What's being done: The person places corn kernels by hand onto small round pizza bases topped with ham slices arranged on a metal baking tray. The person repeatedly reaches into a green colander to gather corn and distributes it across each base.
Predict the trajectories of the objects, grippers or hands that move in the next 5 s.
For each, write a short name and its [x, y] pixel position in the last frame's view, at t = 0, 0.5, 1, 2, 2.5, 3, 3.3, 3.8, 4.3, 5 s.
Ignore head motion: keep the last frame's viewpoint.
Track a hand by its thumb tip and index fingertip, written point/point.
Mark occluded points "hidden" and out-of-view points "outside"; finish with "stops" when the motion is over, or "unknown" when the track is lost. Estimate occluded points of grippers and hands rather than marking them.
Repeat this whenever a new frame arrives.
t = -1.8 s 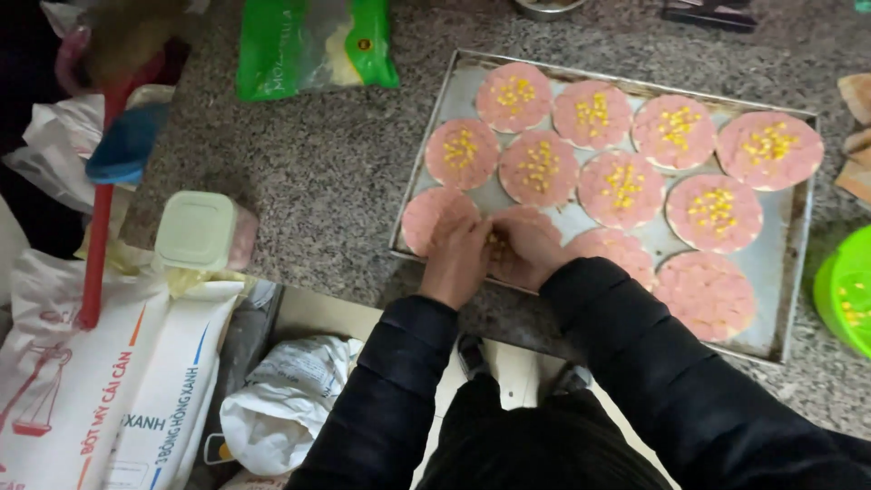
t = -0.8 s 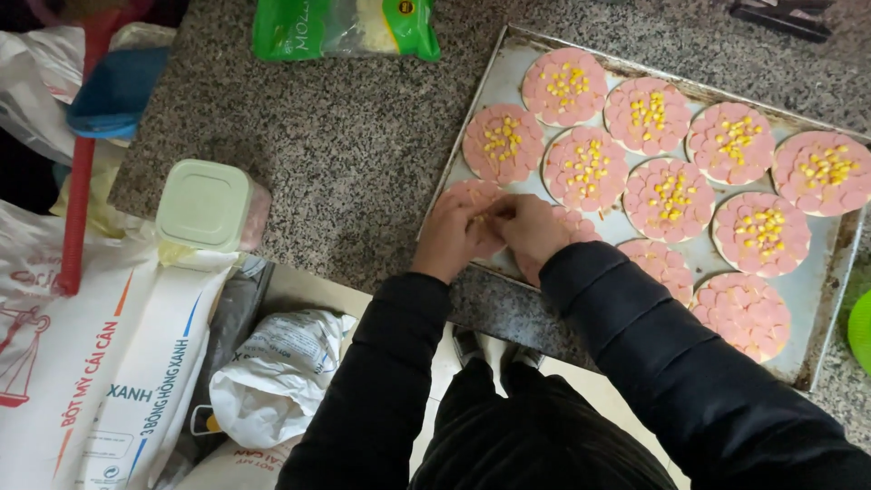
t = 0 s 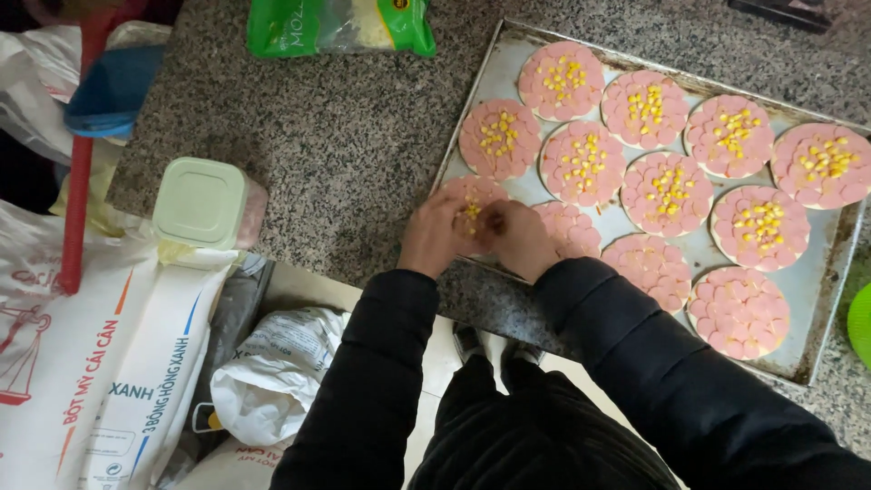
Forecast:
left hand: [465, 214]/[468, 204] [474, 227]/[464, 217] [484, 227]/[488, 207] [479, 192]/[480, 189] [462, 201]/[463, 198] [460, 224]/[454, 217] [458, 222]/[453, 218] [471, 221]/[465, 210] [455, 228]/[453, 227] [448, 228]/[455, 213]
right hand: [484, 225]/[481, 215] [497, 201]/[489, 193] [489, 221]/[484, 213] [481, 196]/[479, 187] [496, 186]/[495, 183] [499, 196]/[493, 192] [494, 217]/[488, 210] [501, 214]/[496, 210] [511, 215]/[503, 211] [551, 231]/[541, 225]

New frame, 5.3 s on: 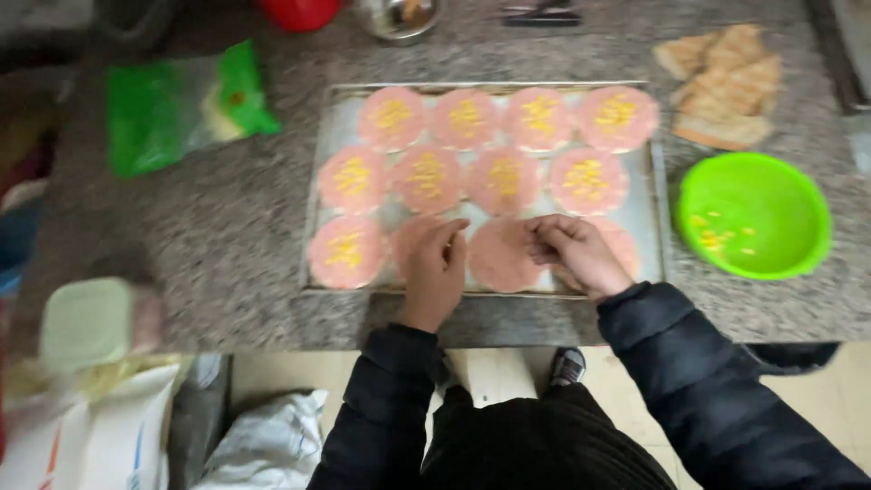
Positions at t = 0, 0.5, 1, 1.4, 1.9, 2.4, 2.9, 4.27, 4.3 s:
green plastic colander: [754, 216] [702, 223] [703, 227] [713, 231] [720, 233] [718, 233] [732, 237] [740, 238] [740, 238]
handful of corn kernels: [713, 238] [713, 238] [713, 238] [710, 254] [720, 263] [721, 257] [740, 244] [472, 255] [465, 256]
left hand: [457, 235]/[468, 222] [700, 231]/[665, 210] [692, 242]/[674, 198] [689, 239]/[680, 194] [685, 239]/[680, 197] [684, 237]/[671, 199] [699, 244]/[684, 204] [474, 260]/[462, 231] [464, 260]/[453, 232]
right hand: [542, 231]/[527, 230] [693, 218]/[694, 219] [719, 224]/[717, 226] [690, 251]/[686, 253] [708, 253]/[707, 244] [688, 257]/[679, 264] [710, 223]/[705, 240] [454, 233]/[459, 242] [446, 235]/[452, 242]

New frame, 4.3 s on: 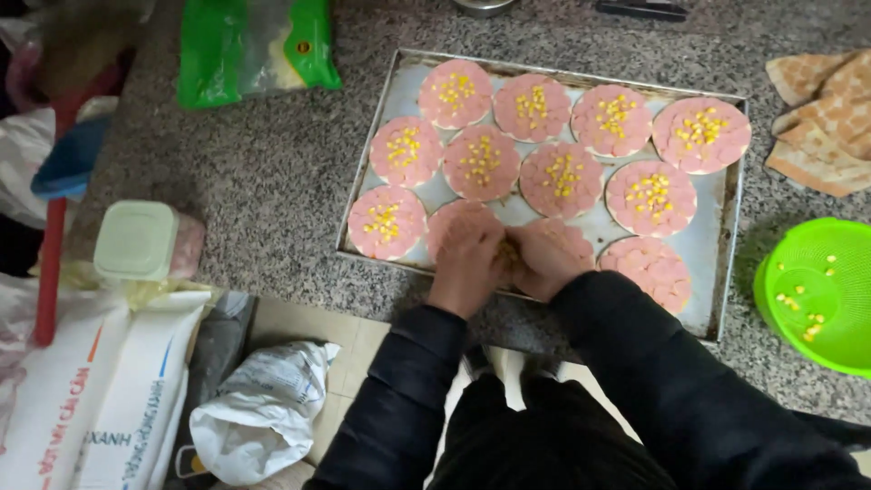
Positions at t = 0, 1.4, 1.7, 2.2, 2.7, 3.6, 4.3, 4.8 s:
handful of corn kernels: [506, 253] [465, 231] stops
left hand: [503, 255]/[498, 225] [469, 218]/[472, 209] [455, 243]/[454, 235] [487, 253]/[480, 249] [453, 249]/[455, 239] [452, 269]/[452, 253] [478, 265]/[461, 254] [456, 245]/[442, 223]
right hand: [490, 227]/[494, 234] [486, 223]/[482, 214] [492, 232]/[486, 226] [499, 230]/[495, 226] [493, 217]/[487, 216] [499, 240]/[498, 236] [486, 244]/[494, 244] [490, 239]/[494, 236]

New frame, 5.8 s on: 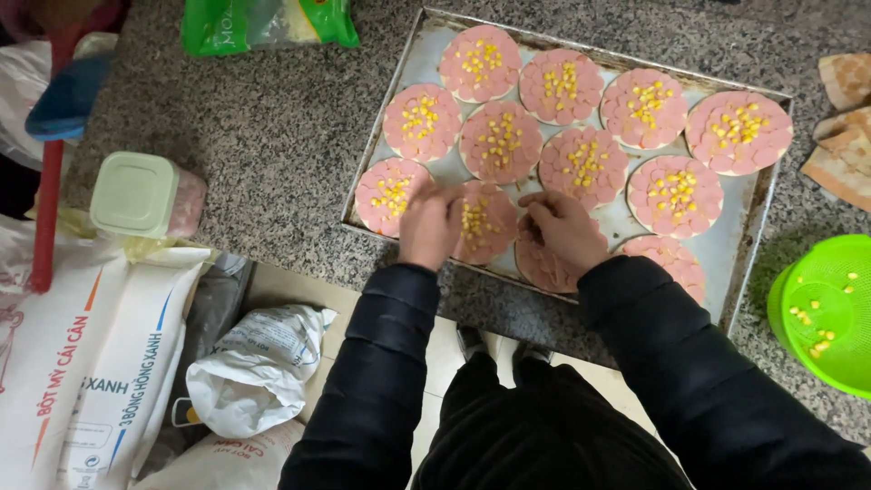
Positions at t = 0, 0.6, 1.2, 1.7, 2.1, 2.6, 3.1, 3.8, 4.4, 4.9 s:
green plastic colander: [829, 314] [829, 314] [829, 314] [839, 316] [863, 325] outside outside [866, 314] [858, 308] outside
handful of corn kernels: [815, 328] [815, 328] [815, 328] [815, 328] [815, 328] [815, 328] [797, 335] [806, 348] [838, 338] [868, 328]
left hand: [464, 201]/[467, 195] [476, 194]/[469, 192] [745, 295]/[723, 262] [768, 320]/[752, 293] [782, 323]/[778, 288] [781, 319]/[786, 282] [783, 314]/[786, 272] [779, 298]/[773, 254] [772, 294]/[761, 256] [849, 305]/[843, 269]
right hand: [531, 206]/[518, 204] [566, 213]/[550, 216] [831, 289]/[819, 289] [793, 270]/[795, 259] [822, 306]/[817, 299] [821, 328]/[820, 323] [781, 326]/[777, 312] [774, 343]/[764, 335] [850, 312]/[832, 347] [833, 274]/[827, 295]

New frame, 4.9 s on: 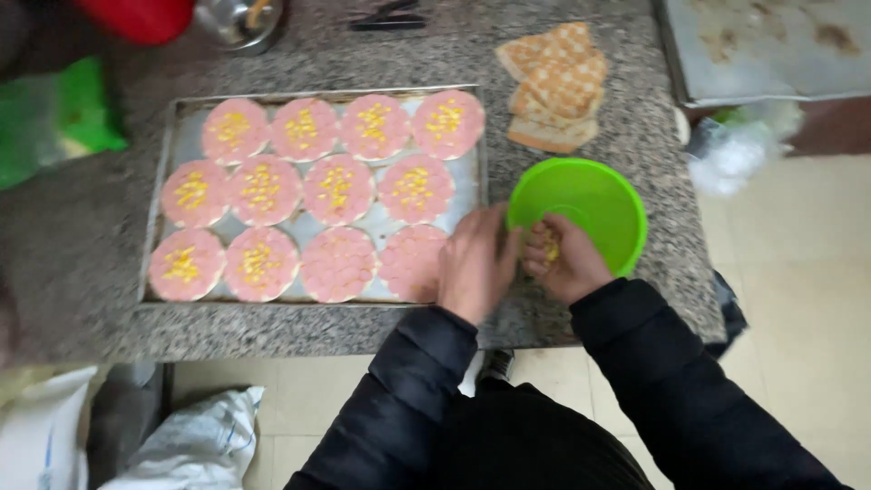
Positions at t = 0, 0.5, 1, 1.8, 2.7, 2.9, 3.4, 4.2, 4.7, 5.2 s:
handful of corn kernels: [550, 248] [383, 268] [345, 262] [349, 269] [340, 263] stops
left hand: [517, 235]/[507, 208] [381, 276]/[377, 259] [346, 262]/[347, 248] [346, 257]/[349, 255] [333, 260]/[336, 246] [339, 268]/[339, 257] [341, 266]/[345, 254] [340, 278]/[348, 264] [351, 283]/[348, 262] [339, 269]/[343, 249]
right hand: [539, 211]/[537, 230] [382, 245]/[377, 257] [349, 257]/[346, 261] [354, 251]/[357, 244] [362, 245]/[358, 239] [368, 250]/[364, 246] [351, 246]/[345, 239] [368, 228]/[352, 229] [330, 245]/[312, 229] [365, 233]/[350, 222]

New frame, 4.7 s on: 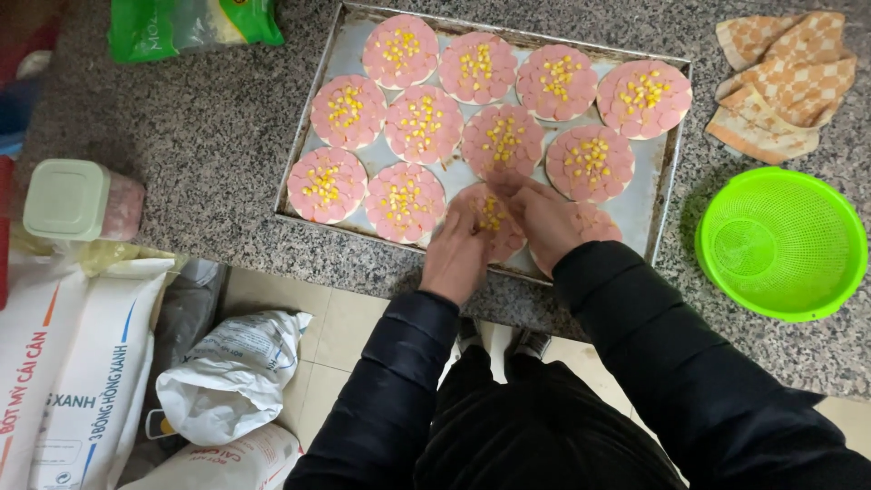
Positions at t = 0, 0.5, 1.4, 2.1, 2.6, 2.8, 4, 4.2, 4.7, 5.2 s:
green plastic colander: [781, 244] [781, 244] [781, 244] [781, 244] [781, 244] [781, 244] [778, 230] [795, 253] outside outside
left hand: [488, 246]/[488, 223] [485, 229]/[492, 208] [470, 241]/[477, 227] [463, 229]/[470, 191] [487, 225]/[490, 219] [590, 251]/[617, 232] [711, 258]/[692, 221] [738, 273]/[714, 238] [861, 378]/[847, 329] outside
right hand: [506, 203]/[483, 181] [537, 199]/[518, 183] [534, 220]/[526, 220] [512, 228]/[495, 219] [593, 234]/[576, 232] [653, 229]/[615, 230] [810, 281]/[826, 245] [825, 305]/[831, 284] outside outside

